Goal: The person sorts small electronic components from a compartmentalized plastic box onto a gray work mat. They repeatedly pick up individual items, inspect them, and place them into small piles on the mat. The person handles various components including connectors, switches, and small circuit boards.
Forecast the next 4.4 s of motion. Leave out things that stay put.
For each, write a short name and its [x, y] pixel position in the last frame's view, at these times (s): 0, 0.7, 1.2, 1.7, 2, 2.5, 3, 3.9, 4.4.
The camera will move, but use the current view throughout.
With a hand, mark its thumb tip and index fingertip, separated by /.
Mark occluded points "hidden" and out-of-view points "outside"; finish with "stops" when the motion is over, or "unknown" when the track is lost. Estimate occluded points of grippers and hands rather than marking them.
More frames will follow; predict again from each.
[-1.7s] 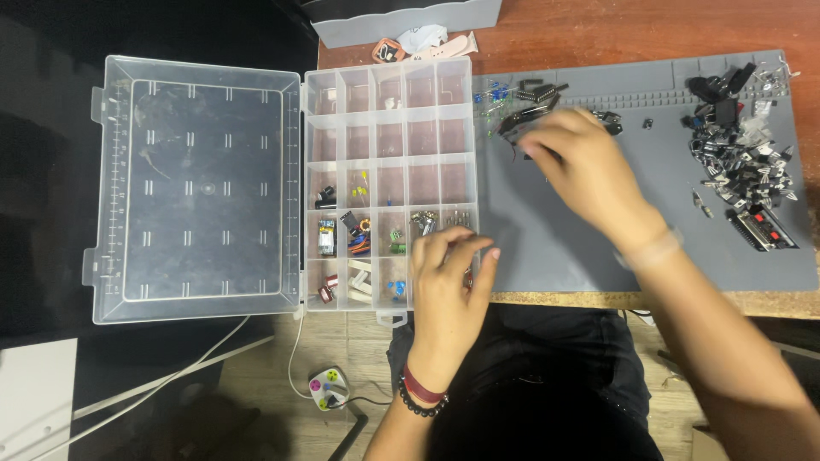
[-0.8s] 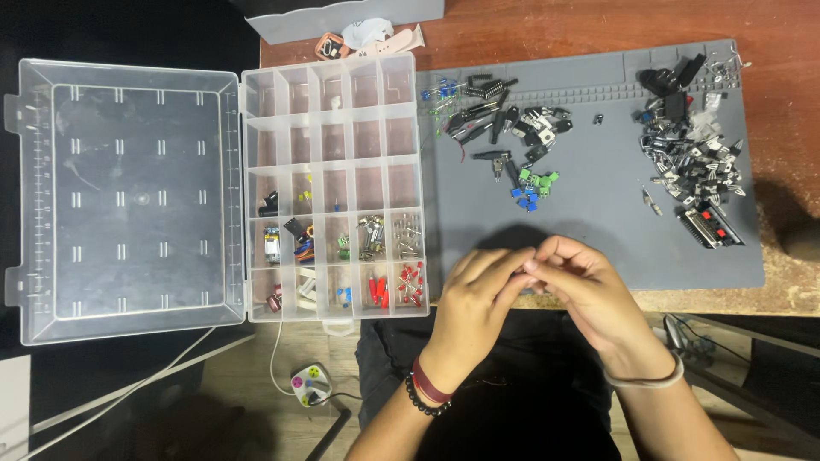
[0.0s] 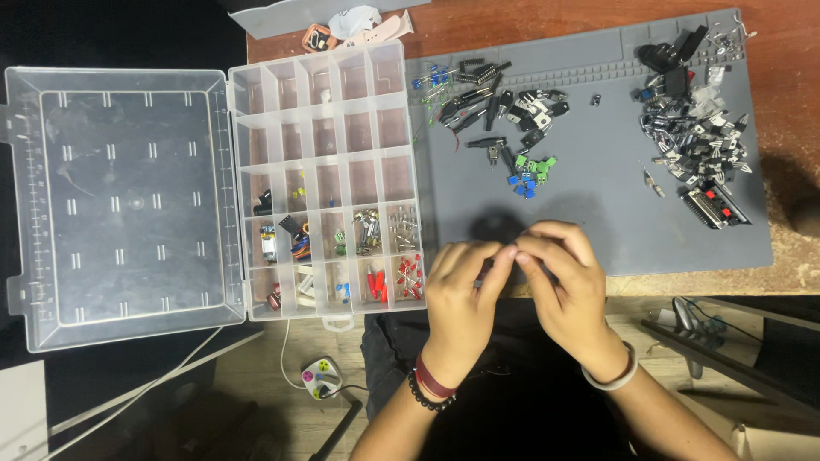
small LED with wire legs: [515, 246] [524, 249] [547, 241] [531, 245] [525, 250] [526, 251] [402, 229] hidden hidden
left hand: [508, 248]/[503, 254] [515, 243]/[518, 281] [539, 254]/[545, 239] [531, 236]/[521, 283] [522, 233]/[523, 283] [524, 253]/[527, 241] [399, 241]/[398, 232] [383, 268]/[377, 259] [407, 272]/[409, 259]
right hand: [522, 249]/[513, 243] [524, 252]/[518, 244] [547, 246]/[529, 275] [529, 247]/[533, 243] [528, 257]/[521, 255] [532, 245]/[525, 291] [505, 248]/[516, 289] [439, 130]/[455, 120] [468, 139]/[461, 137]

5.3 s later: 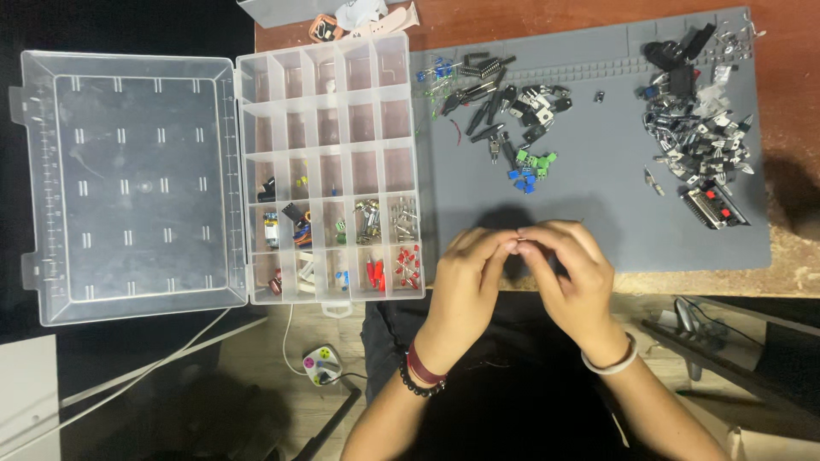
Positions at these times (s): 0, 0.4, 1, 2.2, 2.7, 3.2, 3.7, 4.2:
small LED with wire legs: [518, 241] [510, 239] [496, 259] [489, 270] [477, 258] [428, 229] [383, 241] hidden
left hand: [513, 243]/[521, 234] [509, 248]/[511, 240] [489, 245]/[494, 276] [483, 253]/[479, 299] [468, 254]/[472, 288] [421, 221]/[430, 229] [377, 240]/[397, 256] [375, 256]/[389, 272]
right hand: [522, 243]/[521, 231] [516, 238]/[508, 243] [497, 263]/[497, 251] [488, 274]/[496, 254] [488, 260]/[481, 253] [449, 237]/[447, 222] [432, 235]/[426, 230] [419, 178]/[416, 173]

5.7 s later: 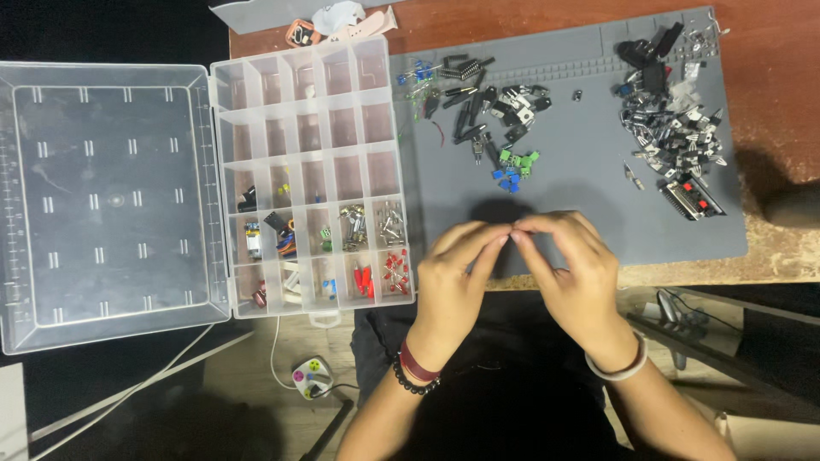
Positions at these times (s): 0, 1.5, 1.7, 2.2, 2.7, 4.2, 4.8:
small red LED: [511, 230] [501, 249] [499, 244] [498, 249] [497, 251] [496, 249] [486, 248]
left hand: [504, 236]/[509, 226] [497, 251]/[500, 249] [494, 248]/[498, 242] [487, 251]/[495, 247] [491, 257]/[495, 251] [498, 261]/[497, 234] [478, 248]/[480, 246]
right hand: [518, 230]/[516, 226] [508, 248]/[505, 246] [506, 246]/[501, 244] [503, 251]/[502, 245] [500, 248]/[498, 245] [504, 242]/[494, 239] [494, 247]/[491, 245]

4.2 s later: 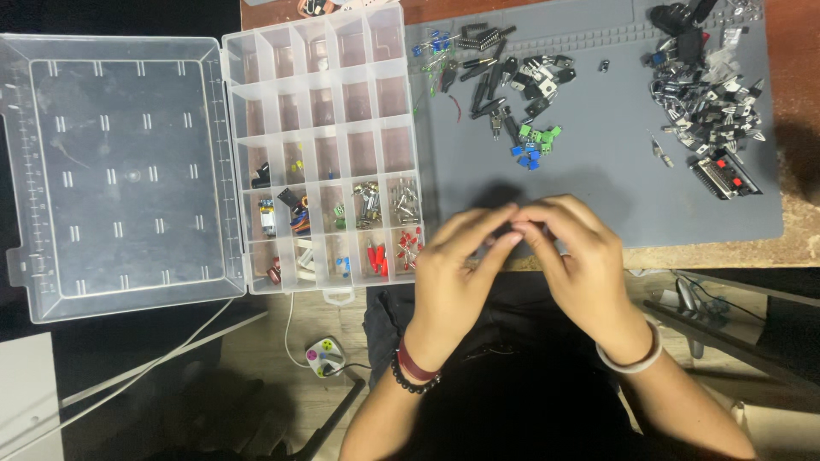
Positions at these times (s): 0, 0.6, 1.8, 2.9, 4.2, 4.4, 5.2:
small red LED: [514, 225] [503, 224] [510, 231] [515, 236] [440, 232] [401, 231] hidden
left hand: [516, 237]/[515, 209] [495, 224]/[497, 222] [501, 233]/[507, 235] [509, 236]/[510, 233] [429, 239]/[435, 228] [384, 239]/[399, 226] [355, 239]/[367, 232]
right hand: [521, 219]/[512, 216] [511, 224]/[508, 221] [524, 234]/[516, 227] [518, 242]/[522, 228] [469, 239]/[464, 235] [441, 241]/[431, 241] [620, 190]/[622, 186]

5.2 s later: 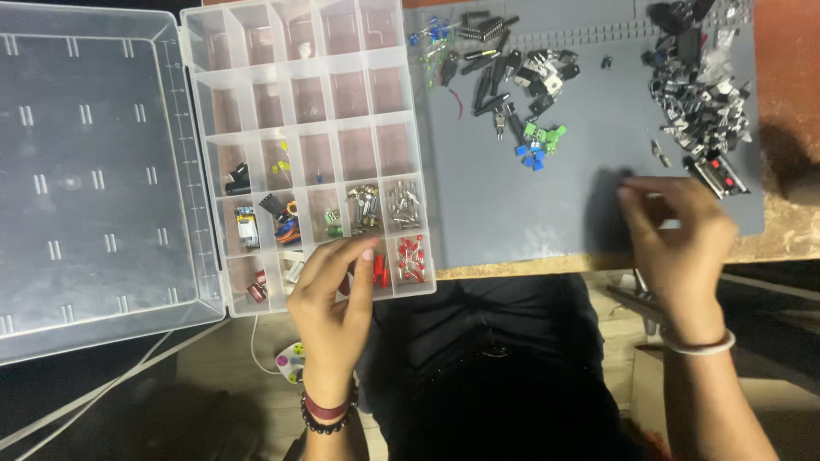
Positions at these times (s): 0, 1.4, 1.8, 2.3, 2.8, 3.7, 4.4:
clear LED with silver legs: hidden hidden [699, 120] [632, 143] [626, 138] [511, 249] [518, 244]
black transistor with metal legs: hidden hidden [659, 128] [611, 156] [570, 166] stops
left hand: [364, 252]/[377, 243] [563, 251]/[579, 241] [553, 255]/[566, 246] [535, 267]/[549, 258] [524, 267]/[538, 259] [497, 248]/[499, 257] [513, 244]/[514, 245]
right hand: [629, 190]/[631, 186] [688, 138]/[690, 129] [709, 120]/[713, 113] [631, 157]/[638, 135] [630, 144]/[637, 136] [511, 254]/[515, 234] [526, 238]/[519, 248]

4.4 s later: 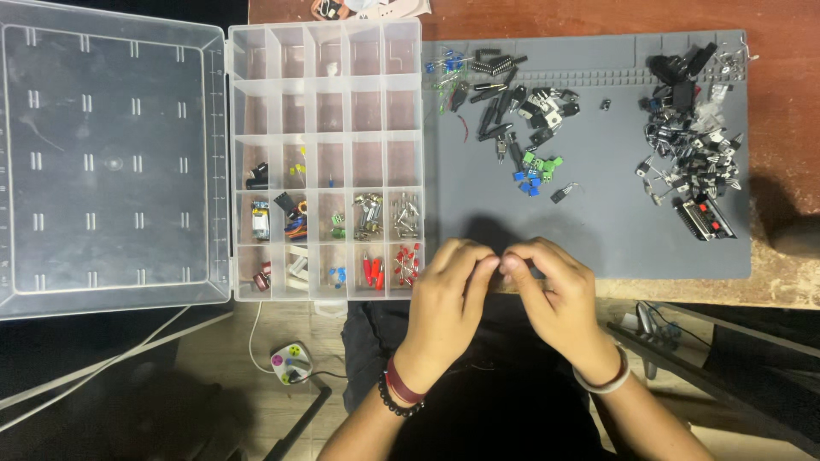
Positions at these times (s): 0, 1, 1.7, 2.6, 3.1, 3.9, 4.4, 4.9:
clear LED with silver legs: [500, 260] [507, 269] [481, 256] [450, 232] hidden hidden hidden hidden
black transistor with metal legs: [559, 196] [559, 196] [559, 196] [559, 196] [559, 196] [569, 188] [600, 202] [626, 202]
left hand: [494, 258]/[496, 260] [511, 281]/[507, 266] [477, 267]/[478, 247] [441, 242]/[440, 235] [421, 221]/[401, 203] [515, 264]/[513, 252] [545, 292]/[546, 287] [534, 300]/[535, 288]
right hand: [508, 255]/[501, 264] [516, 243]/[515, 273] [500, 248]/[483, 269] [492, 252]/[491, 242] [589, 206]/[589, 201] [588, 193]/[587, 190] [627, 207]/[623, 192] [630, 209]/[637, 199]

